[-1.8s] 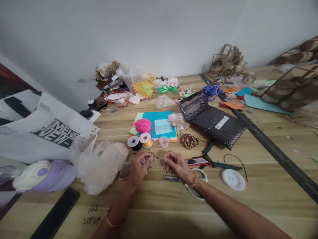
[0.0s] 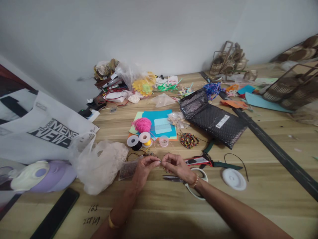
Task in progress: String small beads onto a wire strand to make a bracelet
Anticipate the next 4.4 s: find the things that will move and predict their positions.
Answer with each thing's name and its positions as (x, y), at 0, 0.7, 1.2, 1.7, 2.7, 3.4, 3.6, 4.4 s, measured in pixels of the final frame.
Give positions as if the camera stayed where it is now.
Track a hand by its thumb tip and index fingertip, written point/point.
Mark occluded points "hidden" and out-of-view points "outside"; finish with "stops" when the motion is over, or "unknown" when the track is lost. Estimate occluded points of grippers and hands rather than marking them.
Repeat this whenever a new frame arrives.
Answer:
left hand: (160, 163)/(159, 162) (159, 162)/(160, 164) (159, 162)/(160, 164) (160, 163)/(159, 165) (150, 165)/(151, 169) (156, 161)/(156, 161) (157, 161)/(157, 162) (160, 165)/(159, 165)

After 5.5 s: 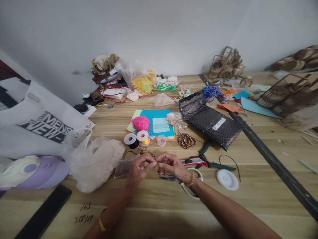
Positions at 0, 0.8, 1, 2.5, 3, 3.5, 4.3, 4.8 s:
left hand: (156, 162)/(154, 166) (144, 164)/(145, 165) (143, 167)/(144, 165) (147, 160)/(147, 165) (152, 161)/(153, 164) (155, 160)/(155, 161) (157, 163)/(157, 162) (157, 164)/(157, 164)

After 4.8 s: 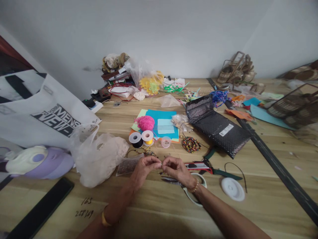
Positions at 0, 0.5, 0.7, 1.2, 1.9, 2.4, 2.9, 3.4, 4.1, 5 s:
left hand: (161, 165)/(161, 165) (162, 166)/(161, 167) (163, 167)/(161, 166) (161, 164)/(161, 167) (161, 163)/(160, 166) (161, 164)/(161, 166) (149, 160)/(151, 163) (150, 161)/(151, 165) (160, 164)/(159, 163) (160, 167)/(160, 166)
right hand: (162, 167)/(163, 169) (161, 168)/(163, 170) (162, 168)/(163, 170) (161, 168)/(163, 170) (163, 166)/(160, 163) (162, 167)/(162, 168) (166, 158)/(167, 161) (165, 159)/(166, 162) (162, 167)/(164, 169) (161, 167)/(162, 169)

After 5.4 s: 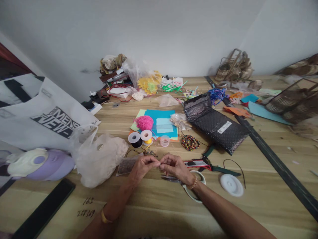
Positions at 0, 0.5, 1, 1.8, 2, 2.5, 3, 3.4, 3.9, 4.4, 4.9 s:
left hand: (160, 164)/(159, 167) (159, 161)/(157, 165) (156, 160)/(157, 163) (154, 160)/(155, 160) (147, 163)/(148, 164) (146, 163)/(147, 166) (157, 160)/(157, 160) (159, 162)/(159, 162) (159, 162)/(159, 162) (160, 164)/(160, 163) (160, 166)/(160, 164)
right hand: (160, 167)/(161, 165) (160, 165)/(161, 164) (162, 160)/(161, 160) (162, 162)/(164, 165) (162, 161)/(164, 164) (162, 162)/(164, 165) (162, 163)/(164, 166) (162, 163)/(163, 166) (162, 164)/(164, 167) (162, 165)/(162, 167) (160, 165)/(163, 165)

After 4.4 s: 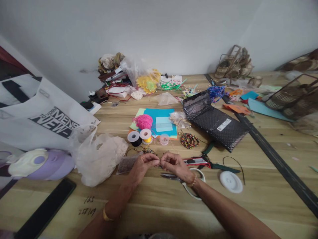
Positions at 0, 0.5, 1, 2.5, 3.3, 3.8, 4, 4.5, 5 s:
left hand: (160, 162)/(159, 162) (159, 164)/(159, 162) (159, 160)/(159, 162) (148, 155)/(151, 157) (151, 158)/(152, 160) (148, 157)/(149, 160) (148, 157)/(149, 160) (155, 157)/(154, 157) (159, 161)/(158, 159)
right hand: (161, 163)/(162, 165) (159, 164)/(162, 164) (160, 162)/(162, 164) (161, 159)/(163, 162) (164, 155)/(165, 158) (163, 155)/(165, 158) (163, 156)/(165, 159) (162, 158)/(164, 161) (161, 162)/(163, 164)

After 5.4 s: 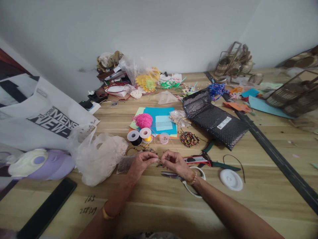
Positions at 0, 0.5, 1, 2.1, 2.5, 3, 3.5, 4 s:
left hand: (159, 160)/(158, 159) (159, 161)/(158, 160) (159, 162)/(158, 161) (157, 157)/(158, 160) (152, 157)/(151, 160) (155, 159)/(155, 162) (158, 159)/(158, 162) (154, 153)/(157, 154)
right hand: (161, 161)/(163, 163) (161, 161)/(162, 163) (160, 162)/(162, 164) (161, 157)/(162, 159) (162, 157)/(161, 157) (161, 161)/(159, 158) (159, 163)/(160, 164) (164, 153)/(165, 156)

